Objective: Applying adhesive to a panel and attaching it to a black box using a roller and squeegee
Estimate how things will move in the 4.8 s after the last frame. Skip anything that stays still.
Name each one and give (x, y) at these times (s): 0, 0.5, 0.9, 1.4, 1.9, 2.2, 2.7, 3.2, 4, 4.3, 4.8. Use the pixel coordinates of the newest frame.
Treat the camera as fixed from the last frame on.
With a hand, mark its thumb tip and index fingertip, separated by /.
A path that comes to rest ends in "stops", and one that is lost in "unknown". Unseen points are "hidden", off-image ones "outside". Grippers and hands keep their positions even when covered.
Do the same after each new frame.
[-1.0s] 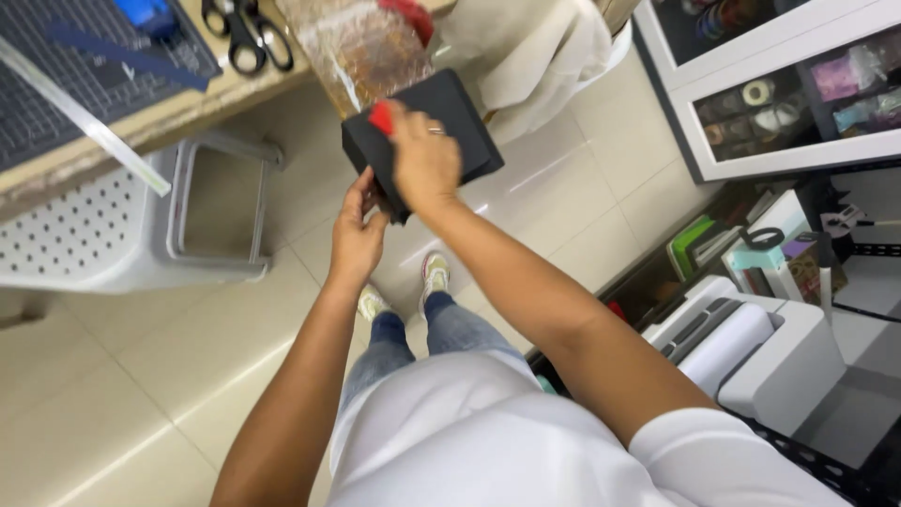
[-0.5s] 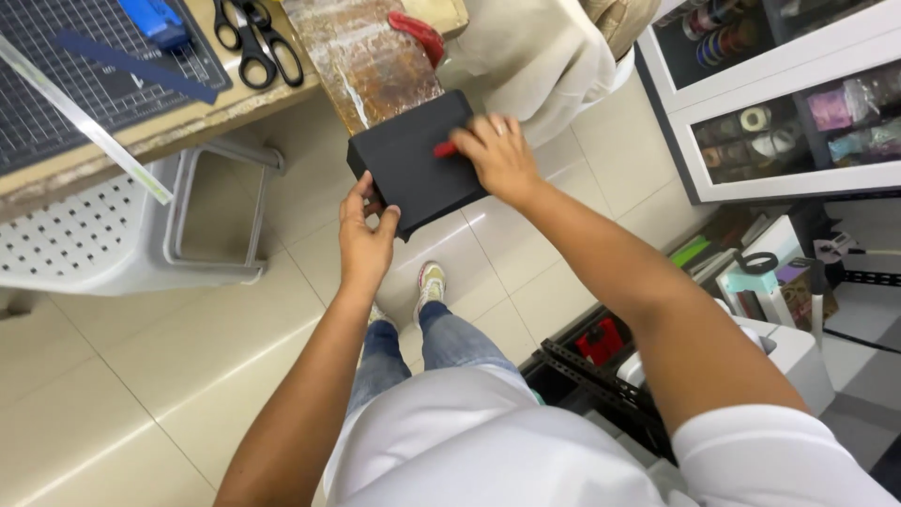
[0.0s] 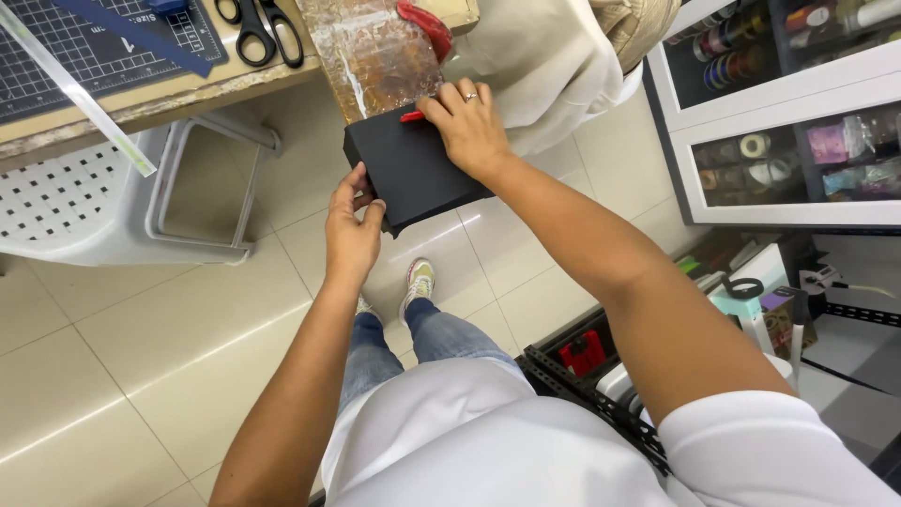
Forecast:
red squeegee: (417, 117) (403, 169) (389, 171) (367, 154) (454, 124) (387, 128) (460, 103) (385, 192) (474, 177) (419, 206) (448, 190)
left hand: (375, 204)/(361, 166) (372, 207)/(358, 165) (370, 208)/(360, 167) (366, 211)/(362, 170) (369, 212)/(360, 172) (367, 211)/(360, 170) (368, 218)/(364, 177) (365, 214)/(365, 177) (428, 223)/(386, 162) (426, 217)/(357, 162) (425, 218)/(350, 170)
right hand: (430, 119)/(424, 110) (418, 157)/(407, 149) (401, 162)/(392, 154) (384, 154)/(374, 145) (453, 140)/(460, 106) (402, 147)/(410, 107) (448, 131)/(465, 100) (406, 203)/(417, 174) (480, 194)/(497, 161) (443, 213)/(447, 182) (453, 211)/(452, 181)

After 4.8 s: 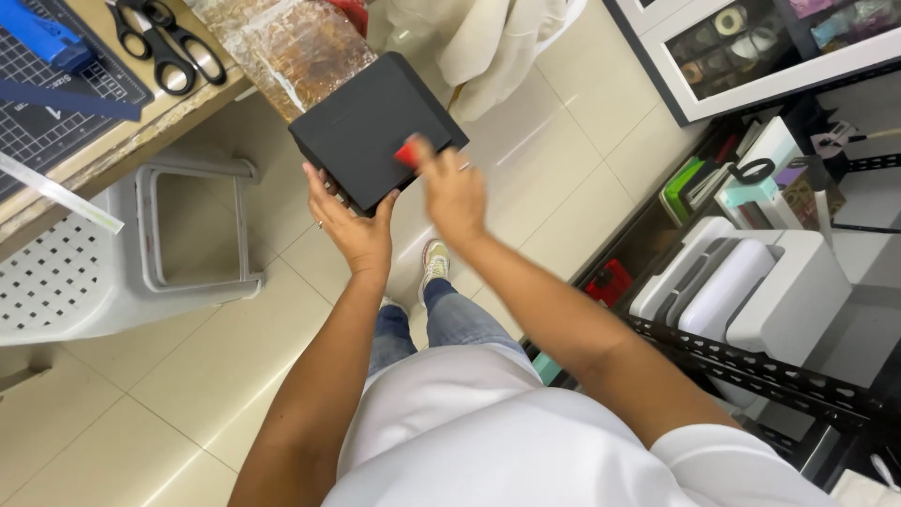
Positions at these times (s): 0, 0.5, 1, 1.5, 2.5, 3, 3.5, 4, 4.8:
red squeegee: (410, 154) (426, 133) (499, 99) (496, 83) (387, 140) (336, 133) (372, 200) (309, 31) (311, 34)
black box: (377, 134) (381, 125) (388, 118) (387, 129) (385, 134) stops
left hand: (397, 189)/(305, 160) (395, 190)/(305, 167) (428, 189)/(382, 132) (498, 133)/(461, 81) (401, 188)/(325, 168) (401, 192)/(330, 176) (398, 194)/(331, 179) (429, 157)/(357, 136) (362, 159)/(303, 173)
right hand: (421, 173)/(410, 143) (431, 159)/(424, 128) (502, 107)/(509, 78) (506, 83)/(507, 71) (407, 126)/(392, 125) (365, 140)/(347, 136) (386, 189)/(367, 184) (330, 10)/outside (406, 77)/(399, 85)

